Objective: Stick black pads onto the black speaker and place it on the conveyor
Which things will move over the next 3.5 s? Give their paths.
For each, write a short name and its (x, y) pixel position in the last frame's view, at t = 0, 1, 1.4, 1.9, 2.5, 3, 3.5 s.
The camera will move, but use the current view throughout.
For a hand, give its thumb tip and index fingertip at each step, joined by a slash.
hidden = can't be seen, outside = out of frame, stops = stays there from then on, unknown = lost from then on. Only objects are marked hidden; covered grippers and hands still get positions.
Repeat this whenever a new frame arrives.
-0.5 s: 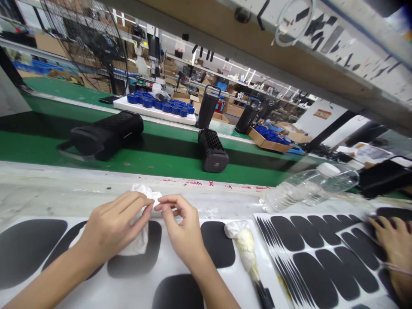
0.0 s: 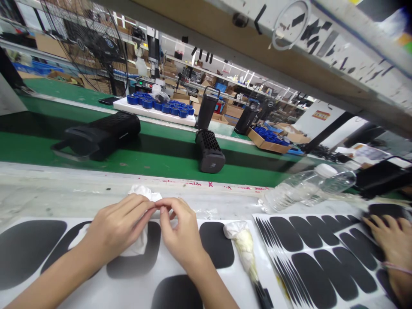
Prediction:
left hand: (150, 208)/(155, 207) (149, 209)/(147, 214) (149, 207)/(150, 210) (148, 205)/(149, 209) (150, 213)/(157, 211) (152, 214)/(160, 211) (153, 215)/(159, 215)
right hand: (164, 211)/(153, 206) (161, 214)/(150, 208) (161, 212)/(151, 206) (162, 207)/(155, 204) (175, 199)/(169, 199) (171, 200)/(167, 199) (166, 203)/(162, 203)

